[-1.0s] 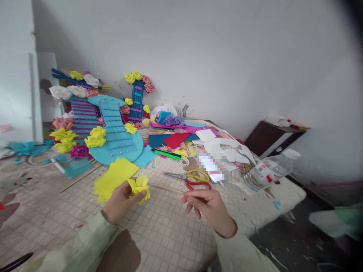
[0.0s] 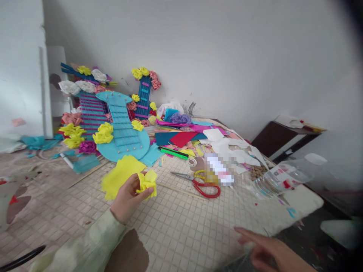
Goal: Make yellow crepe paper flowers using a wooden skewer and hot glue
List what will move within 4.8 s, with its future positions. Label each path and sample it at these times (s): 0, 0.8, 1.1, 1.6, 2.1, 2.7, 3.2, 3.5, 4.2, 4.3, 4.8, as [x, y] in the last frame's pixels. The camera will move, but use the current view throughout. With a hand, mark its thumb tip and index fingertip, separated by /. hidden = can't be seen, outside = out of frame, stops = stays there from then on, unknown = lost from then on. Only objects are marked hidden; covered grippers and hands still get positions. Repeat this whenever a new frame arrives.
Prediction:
yellow crepe paper flower: [147, 184] [148, 191] [150, 193] [150, 196] [152, 195] [150, 197] [151, 195] [152, 197] [149, 202] [148, 203] [148, 205]
wooden skewer: [179, 191] [172, 178] [167, 187] [170, 186] [170, 186] [168, 184] [168, 183] [168, 185] [166, 188] [166, 188] [170, 186]
left hand: [154, 187]/[149, 175] [153, 187]/[144, 183] [155, 190]/[151, 183] [151, 188]/[152, 190] [150, 187]/[151, 188] [152, 189]/[149, 190] [145, 187]/[147, 187] [145, 190]/[150, 186] [156, 191]/[158, 193] [156, 191]/[159, 192] [155, 193]/[156, 190]
right hand: [243, 248]/[229, 227] [159, 177]/[159, 173] [155, 195]/[157, 190] [157, 196]/[158, 195] [158, 192]/[166, 196] [159, 194]/[173, 195] [159, 189]/[171, 192] [158, 192]/[168, 195] [157, 194]/[170, 196] [157, 195]/[170, 197] [159, 189]/[158, 193]

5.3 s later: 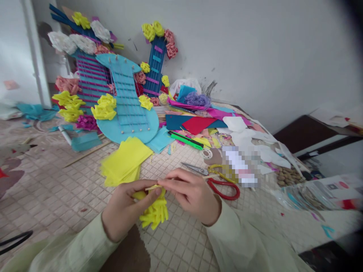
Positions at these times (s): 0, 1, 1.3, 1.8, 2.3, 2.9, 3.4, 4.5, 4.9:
yellow crepe paper flower: [153, 207] [157, 206] [156, 207] [158, 209] [158, 208] [160, 207] [160, 209] [159, 206] [159, 201]
right hand: [172, 186]/[155, 185] [164, 186]/[161, 183] [162, 191]/[160, 183] [163, 188]/[161, 184] [163, 187]/[159, 184] [162, 188]/[160, 185] [162, 188]/[161, 185] [163, 188]/[163, 192] [167, 183]/[165, 189]

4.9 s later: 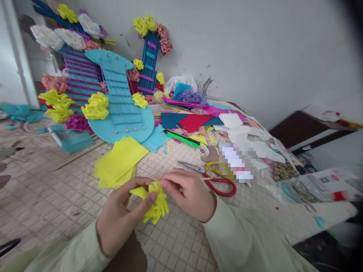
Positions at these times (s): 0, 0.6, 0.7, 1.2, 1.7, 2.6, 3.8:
yellow crepe paper flower: [154, 201] [153, 203] [153, 202] [151, 193] [151, 193] [152, 197] [151, 198]
wooden skewer: [184, 181] [183, 182] [183, 182] [185, 182] [184, 181] [182, 184] [180, 189]
right hand: [163, 183]/[160, 189] [159, 188]/[154, 185] [159, 188]/[155, 187] [163, 182]/[159, 186] [162, 186]/[160, 185] [161, 186]/[156, 188] [162, 191]/[156, 196]

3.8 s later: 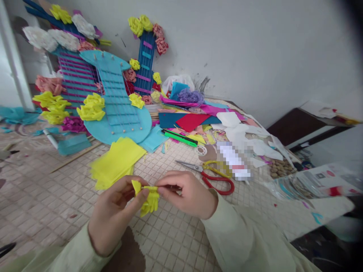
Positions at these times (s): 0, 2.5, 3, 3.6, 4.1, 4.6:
yellow crepe paper flower: [147, 199] [148, 186] [148, 184] [149, 184] [148, 184] [150, 187]
white hot glue gun: hidden [110, 247] [118, 238] [121, 239] [121, 239] [115, 238]
left hand: [149, 190]/[146, 186] outside/[111, 241] [106, 263]/[118, 238] [112, 263]/[118, 244] [109, 258]/[117, 245] [103, 258]/[109, 240]
right hand: [159, 191]/[153, 196] [162, 180]/[162, 191] [162, 180]/[162, 193] [162, 180]/[163, 194] [162, 180]/[162, 194] [162, 180]/[161, 192]

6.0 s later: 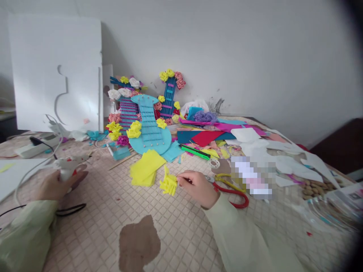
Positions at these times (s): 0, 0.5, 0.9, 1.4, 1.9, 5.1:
yellow crepe paper flower: [168, 183] [167, 184] [169, 185] [165, 188] [164, 187] [158, 185]
wooden skewer: [189, 180] [188, 181] [188, 181] [186, 185] [185, 186] [182, 190]
right hand: [179, 178]/[181, 189] [177, 180]/[177, 190] [178, 179]/[176, 187] [175, 183]/[170, 186] [174, 187]/[170, 185] [177, 196]/[174, 180]

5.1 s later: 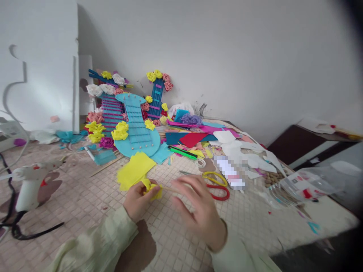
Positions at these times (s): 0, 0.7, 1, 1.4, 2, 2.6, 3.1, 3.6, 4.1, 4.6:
yellow crepe paper flower: [152, 189] [154, 191] [151, 196] [157, 199] [163, 206] [160, 204] [154, 199] [155, 201] [157, 205] [160, 200]
wooden skewer: [176, 191] [183, 171] [172, 181] [175, 177] [156, 192] [191, 141] [176, 179] [180, 196] [177, 204] [183, 192]
left hand: [161, 186]/[159, 188] [161, 192]/[156, 183] [162, 202]/[159, 190] [162, 200]/[163, 194] [162, 198]/[165, 194] [161, 202]/[166, 200] [163, 203]/[159, 194] [161, 204]/[160, 198] [167, 214]/[160, 202] [158, 192]/[161, 196]
right hand: [173, 197]/[170, 182] [174, 185]/[173, 179] [157, 195]/[155, 189] [162, 188]/[161, 188] [148, 203]/[154, 204] [184, 146]/[186, 149] [164, 184]/[160, 178] [164, 205]/[162, 199] [162, 206]/[166, 203] [165, 192]/[168, 192]

